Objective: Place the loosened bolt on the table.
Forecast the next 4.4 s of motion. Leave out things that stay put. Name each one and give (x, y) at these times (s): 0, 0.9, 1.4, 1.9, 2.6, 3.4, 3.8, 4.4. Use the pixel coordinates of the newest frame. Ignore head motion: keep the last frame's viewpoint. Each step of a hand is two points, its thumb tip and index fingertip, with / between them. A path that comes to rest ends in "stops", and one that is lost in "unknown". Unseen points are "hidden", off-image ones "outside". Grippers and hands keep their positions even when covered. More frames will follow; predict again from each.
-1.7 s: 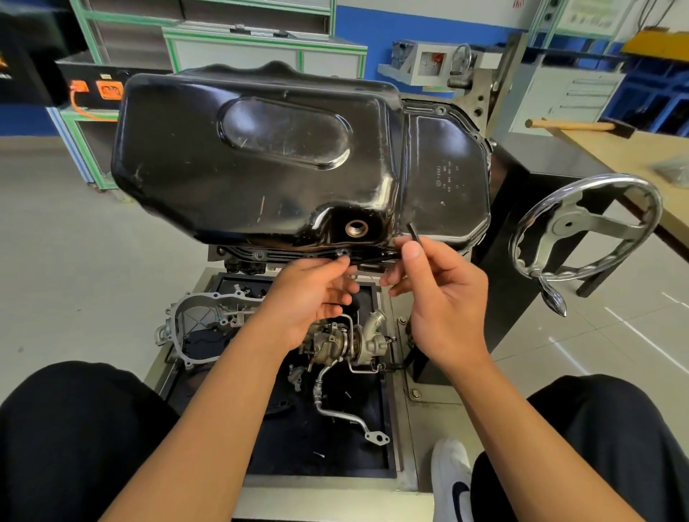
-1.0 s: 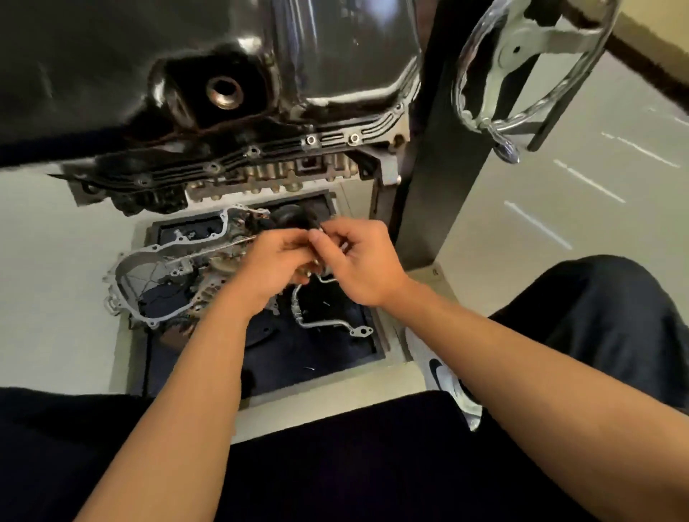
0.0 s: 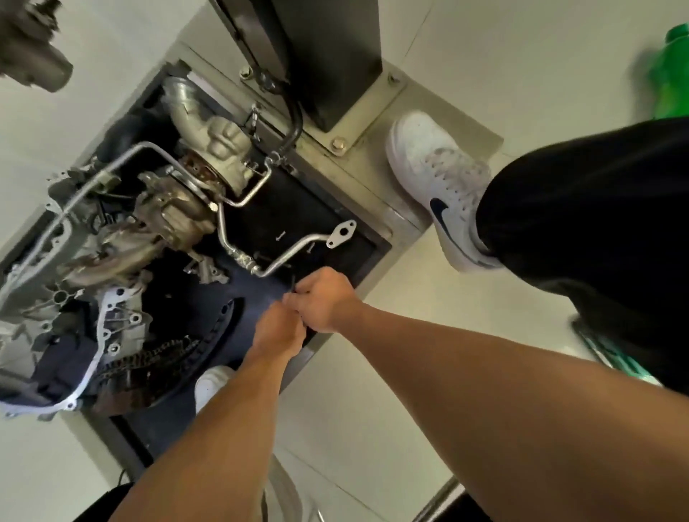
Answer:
black hex key: (294, 284) (256, 107) hidden hidden hidden hidden hidden hidden
small steel bolt: (287, 309) (238, 148) hidden hidden hidden hidden hidden hidden
left hand: (295, 314)/(293, 305) (235, 180)/(236, 159) unknown
right hand: (287, 295)/(300, 314) (258, 126)/(278, 186) unknown

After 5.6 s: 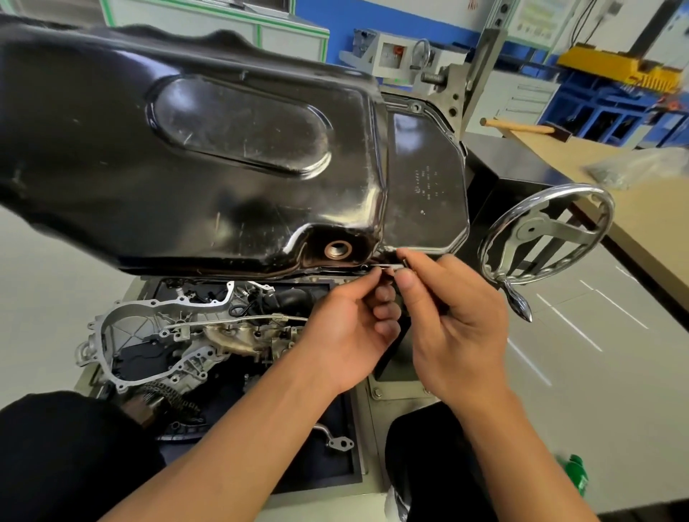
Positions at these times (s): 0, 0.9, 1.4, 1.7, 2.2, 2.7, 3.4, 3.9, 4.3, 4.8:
black hex key: (396, 266) (405, 288) (393, 294) (391, 290) (397, 282) (397, 260) (380, 223) (385, 187) (360, 175) (362, 137)
engine with black oil pan: (242, 161) (242, 161) (242, 161) (242, 161) (276, 167) (258, 151) (243, 128) (245, 122) (253, 107) (245, 100)
left hand: (387, 269)/(397, 278) (380, 267)/(394, 272) (379, 265)/(389, 273) (385, 265)/(394, 270) (388, 259)/(400, 264) (385, 244)/(399, 245) (382, 216)/(392, 210) (391, 185)/(402, 184) (372, 185)/(379, 172) (381, 155)/(386, 148)
right hand: (403, 272)/(397, 246) (398, 293)/(398, 314) (433, 294)/(430, 274) (529, 290)/(524, 314) (578, 281)/(577, 300) (503, 290)/(503, 301) (586, 271)/(591, 285) (530, 302)/(528, 287) (607, 204)/(614, 209) (597, 290)/(580, 277)

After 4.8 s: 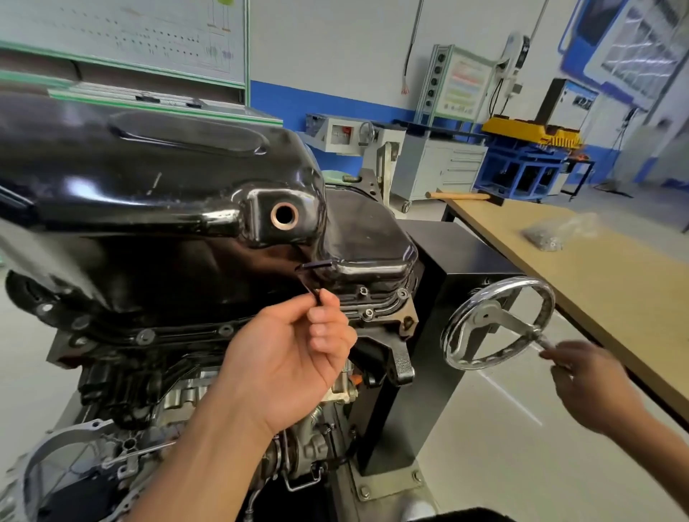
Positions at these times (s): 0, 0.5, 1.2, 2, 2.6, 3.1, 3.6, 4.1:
black hex key: (307, 282) hidden hidden (319, 271) (316, 272) (310, 256) (300, 248) (311, 251)
engine with black oil pan: (194, 226) (181, 233) (181, 233) (181, 233) (190, 226) (196, 215) (192, 203) (199, 211)
left hand: (328, 293)/(331, 294) (355, 295)/(382, 299) (335, 308)/(361, 301) (336, 291)/(345, 291) (332, 289)/(342, 283) (328, 268)/(339, 274) (321, 261)/(334, 267) (333, 257)/(333, 264)
right hand: (556, 374)/(538, 361) (297, 264)/(324, 302) (329, 231)/(335, 280) (394, 230)/(401, 263) (517, 386)/(504, 391) (485, 319)/(480, 329) (472, 380)/(480, 404) (464, 259)/(451, 276)

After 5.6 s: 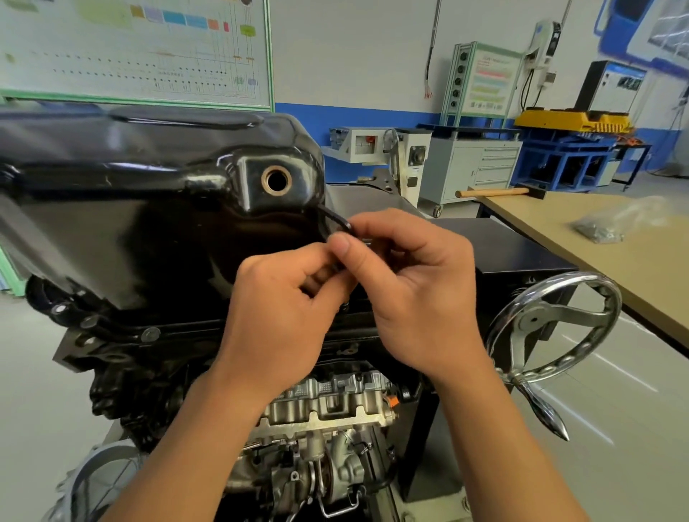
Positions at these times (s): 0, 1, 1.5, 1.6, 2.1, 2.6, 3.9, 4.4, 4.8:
black hex key: (342, 225) (353, 253) (359, 268) (355, 257) (369, 226) (367, 238) (372, 243) (359, 278) (371, 241)
left hand: (358, 257)/(362, 275) (351, 274)/(353, 298) (363, 265)/(363, 297) (365, 266)/(360, 278) (362, 262)/(364, 274) (362, 261)/(363, 296) (372, 272)/(372, 290) (364, 275)/(369, 304) (367, 275)/(357, 302)
right hand: (337, 241)/(337, 234) (359, 212)/(336, 202) (356, 212)/(337, 225) (354, 215)/(364, 213) (362, 224)/(366, 191) (331, 233)/(349, 231) (382, 202)/(364, 236) (343, 227)/(337, 265) (387, 210)/(355, 252)

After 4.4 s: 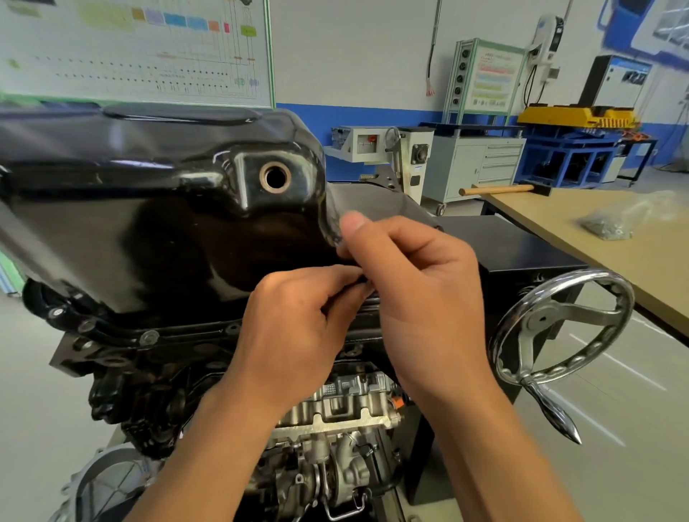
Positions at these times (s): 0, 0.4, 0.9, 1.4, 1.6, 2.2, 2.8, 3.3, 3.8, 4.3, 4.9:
black hex key: (363, 278) (375, 239) (347, 235) (365, 228) (355, 236) (362, 237) (361, 230) (365, 223) (361, 229) (359, 234) (372, 226)
left hand: (367, 275)/(373, 305) (370, 274)/(360, 302) (359, 264)/(347, 297) (354, 272)/(368, 291) (350, 266)/(359, 292) (360, 265)/(359, 308) (360, 259)/(364, 297) (363, 263)/(378, 283) (363, 263)/(368, 285) (365, 261)/(368, 279) (362, 261)/(383, 275)
right hand: (345, 225)/(339, 264) (391, 207)/(358, 251) (338, 252)/(354, 241) (357, 251)/(351, 245) (353, 255)/(343, 240) (354, 256)/(335, 252) (355, 247)/(348, 257) (361, 240)/(359, 248) (355, 244)/(344, 248) (354, 247)/(341, 246) (359, 237)/(359, 256)

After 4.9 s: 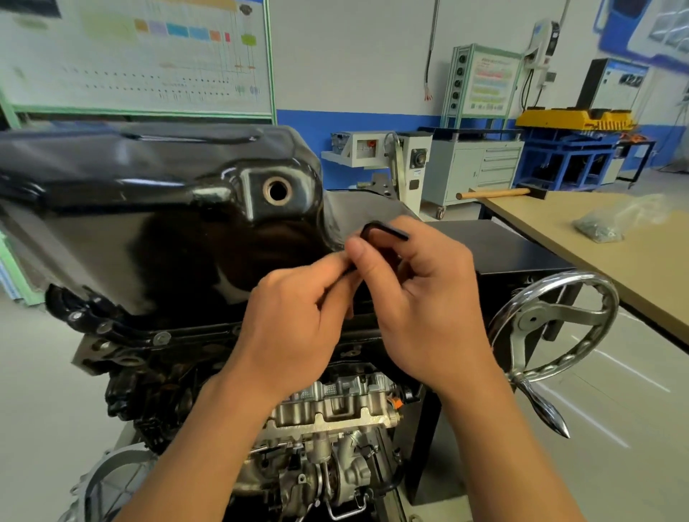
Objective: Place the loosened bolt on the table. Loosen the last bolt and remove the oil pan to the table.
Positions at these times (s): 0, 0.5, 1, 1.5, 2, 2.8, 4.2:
black hex key: (366, 234) (382, 238) (373, 239) (363, 242) (373, 228) (371, 251) outside
left hand: (357, 265)/(376, 278) (371, 291)/(350, 292) (358, 303)/(351, 292) (356, 265)/(378, 269) (374, 262)/(361, 279) (357, 309)/(342, 263) outside
right hand: (354, 244)/(354, 261) (370, 249)/(377, 264) (355, 240)/(358, 256) (351, 245)/(335, 254) (356, 236)/(353, 252) (343, 254)/(345, 270) outside

